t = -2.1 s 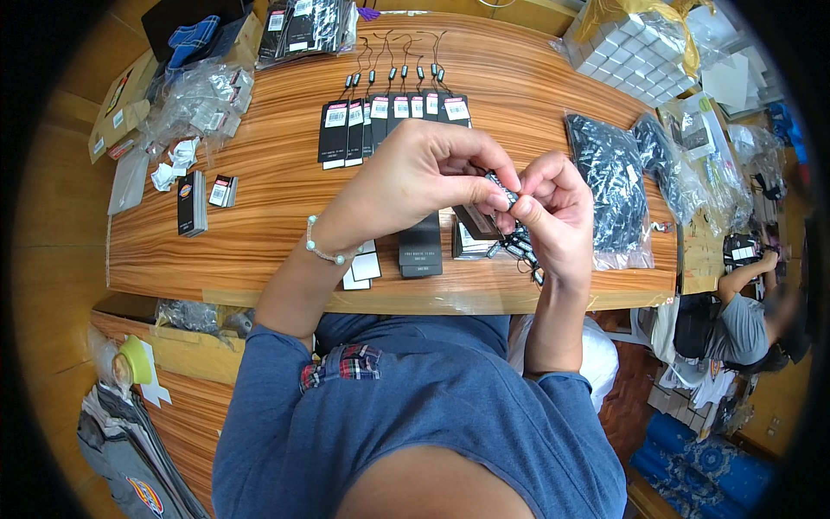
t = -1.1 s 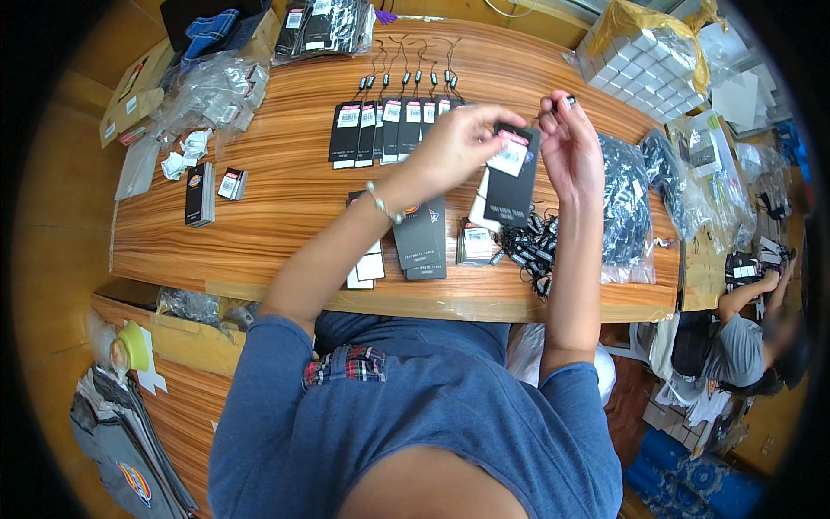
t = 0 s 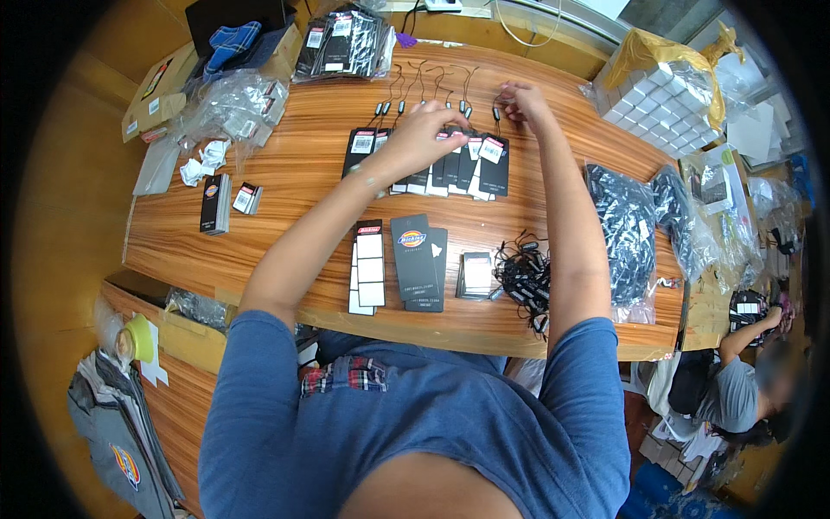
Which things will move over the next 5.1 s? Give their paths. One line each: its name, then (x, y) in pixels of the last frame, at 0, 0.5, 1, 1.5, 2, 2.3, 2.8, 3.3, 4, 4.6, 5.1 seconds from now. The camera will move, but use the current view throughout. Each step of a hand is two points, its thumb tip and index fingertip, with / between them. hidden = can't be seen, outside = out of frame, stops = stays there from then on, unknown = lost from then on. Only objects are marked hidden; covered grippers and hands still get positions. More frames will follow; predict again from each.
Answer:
black Dickies hang tag: (412, 253) (414, 257) (408, 258) (444, 290) (443, 293) (479, 313) (506, 335) (501, 334) (495, 249) (493, 243) (503, 234)
small barcode tag: (476, 272) (476, 272) (486, 270) (452, 284) (450, 277) (495, 303) (522, 333) (517, 330) (504, 242) (500, 238) hidden
black cord with plastic seal: hidden hidden hidden hidden (540, 237) (568, 245) (554, 278) (588, 231) (561, 254) (517, 246) (513, 240)
left hand: (463, 143)/(461, 125) (408, 261)/(403, 216) (405, 238)/(408, 213) (441, 271)/(447, 259) (440, 263)/(451, 260) (494, 287)/(502, 284) (525, 322)/(532, 317) (517, 321)/(520, 315) (499, 236)/(509, 216) (495, 228)/(497, 213) (499, 237)/(502, 224)
right hand: (503, 87)/(499, 89) (486, 260)/(490, 233) (492, 267)/(493, 256) (482, 277)/(495, 244) (543, 238)/(547, 237) (576, 240)/(572, 225) (574, 265)/(576, 256) (605, 216)/(607, 209) (562, 257)/(569, 249) (519, 242)/(521, 241) (515, 238)/(529, 237)

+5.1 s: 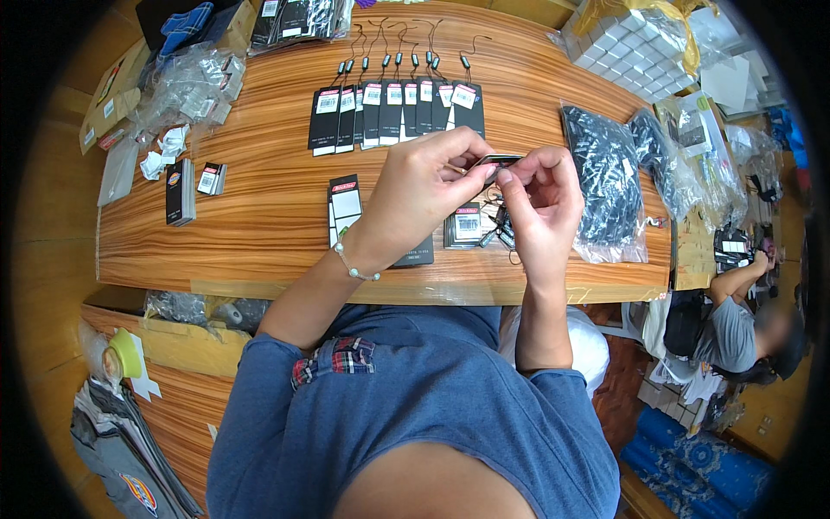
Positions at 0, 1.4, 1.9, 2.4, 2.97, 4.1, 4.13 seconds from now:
black Dickies hang tag: (494, 165) (474, 130) (446, 139) (483, 179) (524, 231) (473, 237) (472, 236)
black cord with plastic seal: (503, 174) (515, 179) (534, 174) (587, 187) (574, 195) (521, 181) (521, 181)
left hand: (487, 172)/(490, 159) (489, 185)/(502, 171) (499, 216)/(512, 209) (398, 180)/(393, 131) (339, 185)/(336, 162) (506, 194)/(515, 174) (505, 194)/(514, 173)
right hand: (505, 173)/(520, 169) (525, 174)/(521, 145) (547, 165)/(546, 167) (620, 188)/(630, 156) (601, 193)/(608, 173) (521, 178)/(542, 154) (522, 178)/(542, 153)

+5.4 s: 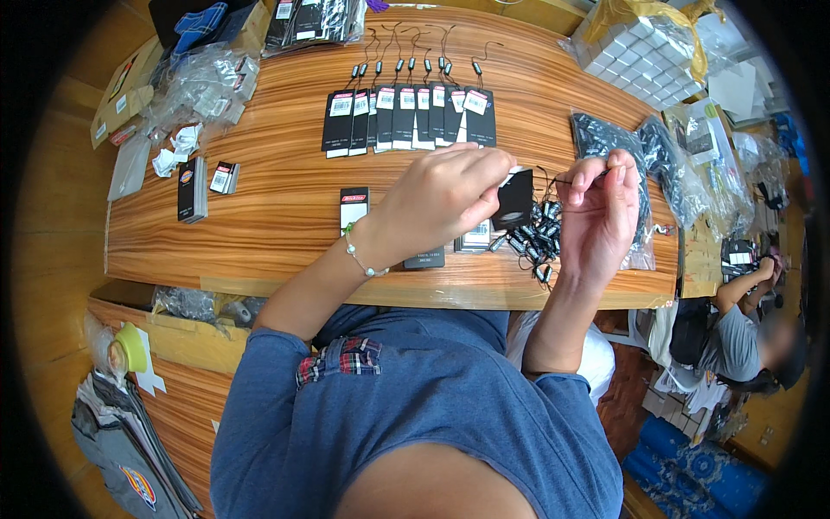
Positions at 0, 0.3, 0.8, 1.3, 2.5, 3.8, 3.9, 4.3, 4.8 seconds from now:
black Dickies hang tag: (514, 200) (525, 261) (517, 224) (504, 220) (510, 225) (492, 232) (512, 233) (492, 226) (534, 218)
black cord with plastic seal: (565, 182) (546, 224) (560, 163) (587, 164) (525, 177) (530, 201) (534, 200) (500, 156) (502, 130)
left hand: (492, 189)/(505, 171) (512, 213)/(518, 199) (531, 204)/(534, 171) (525, 211)/(524, 183) (514, 185)/(532, 171) (526, 213)/(539, 203) (528, 209)/(541, 198) (499, 166)/(509, 151) (502, 138)/(509, 120)
right hand: (627, 169)/(615, 162) (624, 191)/(609, 185) (598, 156)/(590, 146) (654, 172)/(646, 159) (543, 201)/(563, 184) (539, 218)/(558, 194) (558, 211)/(558, 170) (528, 195)/(516, 172) (561, 189)/(531, 161)

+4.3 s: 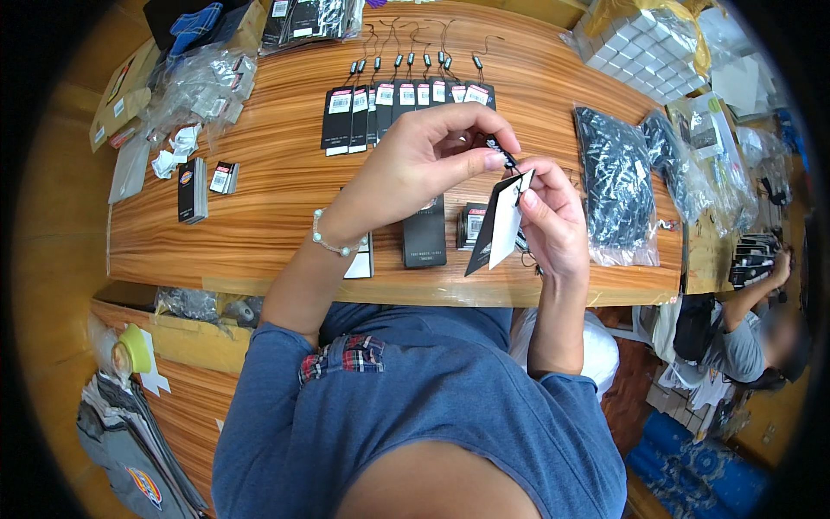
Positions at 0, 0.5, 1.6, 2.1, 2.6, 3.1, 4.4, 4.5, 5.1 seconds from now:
black Dickies hang tag: (494, 223) (537, 215) (501, 125) (480, 124) (479, 124) (493, 112) stops
black Dickies hang tag: (424, 231) (424, 231) (424, 231) (424, 231) (424, 231) (424, 231) (422, 234) (425, 247) (462, 240)
black cord with plastic seal: (501, 153) (501, 127) (509, 53) (489, 60) (484, 66) (489, 62) stops
left hand: (499, 163)/(509, 148) (502, 135)/(509, 116) outside (494, 2)/(496, 5) (482, 21)/(480, 14) (492, 49)/(496, 43) (418, 203)/(422, 191) (421, 207)/(430, 200) (445, 218)/(451, 193)
right hand: (530, 193)/(518, 169) (564, 186)/(532, 157) (506, 97)/(507, 87) (489, 102)/(490, 90) (494, 96)/(504, 86) (658, 442)/(696, 413) (489, 228)/(489, 210) (484, 237)/(484, 214) (531, 188)/(540, 182)

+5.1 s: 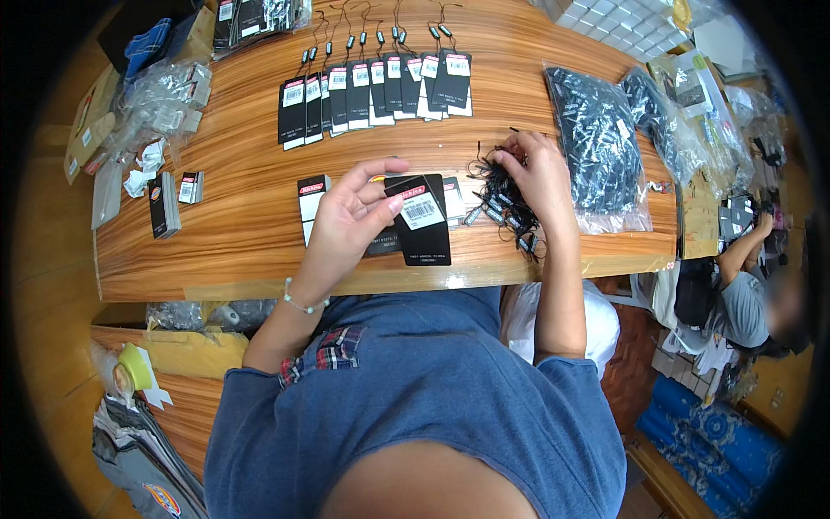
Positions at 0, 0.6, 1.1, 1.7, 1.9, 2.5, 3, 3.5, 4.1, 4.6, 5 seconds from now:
black Dickies hang tag: (421, 221) (460, 233) (494, 239) (461, 215) (452, 175) (465, 157) (467, 165) (484, 149) (435, 99) (473, 162) (458, 190)
small barcode tag: (419, 206) (467, 220) (506, 230) (472, 205) (458, 161) (469, 152) (470, 158) hidden hidden (468, 166) (472, 176)
black cord with plastic seal: hidden (525, 148) (537, 149) (611, 137) (620, 154) (495, 153) (491, 160) (486, 158) (494, 163) (572, 143) (571, 142)
left hand: (401, 200)/(407, 171) (453, 207)/(471, 191) (504, 218)/(519, 213) (468, 196)/(482, 183) (453, 159)/(466, 136) (459, 150)/(457, 130) (463, 157)/(463, 138) (467, 164)/(474, 147) (469, 184)/(486, 174) (464, 157)/(472, 141) (482, 169)/(480, 144)
right hand: (503, 156)/(513, 149) (529, 147)/(527, 136) (561, 145)/(556, 127) (643, 146)/(640, 129) (640, 160)/(639, 145) (493, 159)/(502, 156) (491, 159)/(497, 159) (491, 156)/(500, 153) (508, 152)/(502, 145) (636, 132)/(626, 122) (650, 130)/(640, 115)

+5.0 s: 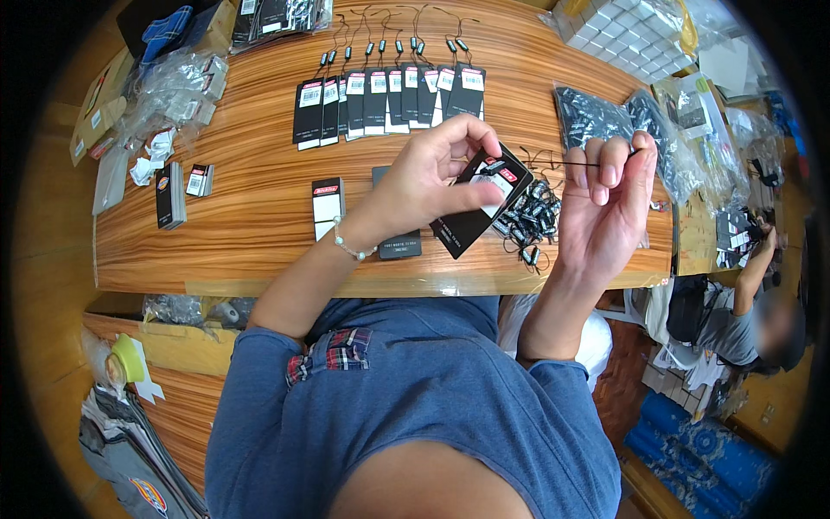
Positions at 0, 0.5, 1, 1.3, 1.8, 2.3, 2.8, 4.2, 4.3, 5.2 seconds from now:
black Dickies hang tag: (477, 201) (519, 217) (498, 199) (479, 198) (475, 211) (466, 211) (460, 216) (471, 230) (468, 229) (532, 164)
black cord with plastic seal: (584, 163) (573, 186) (498, 179) (487, 165) (492, 174) (494, 181) (495, 191) (490, 199) (491, 201) (561, 147)
left hand: (501, 183)/(500, 159) (507, 197)/(502, 184) (506, 196)/(506, 174) (489, 178)/(495, 159) (490, 178)/(504, 166) (491, 175)/(497, 167) (492, 183)/(496, 174) (489, 191)/(483, 186) (489, 195)/(484, 188) (502, 166)/(511, 123)
right hand: (655, 156)/(648, 143) (663, 169)/(652, 152) (636, 163)/(627, 150) (550, 167)/(551, 150) (518, 183)/(527, 172) (502, 193)/(511, 185) (502, 201)/(504, 198) (496, 203)/(493, 200) (494, 201)/(491, 199) (587, 137)/(568, 130)

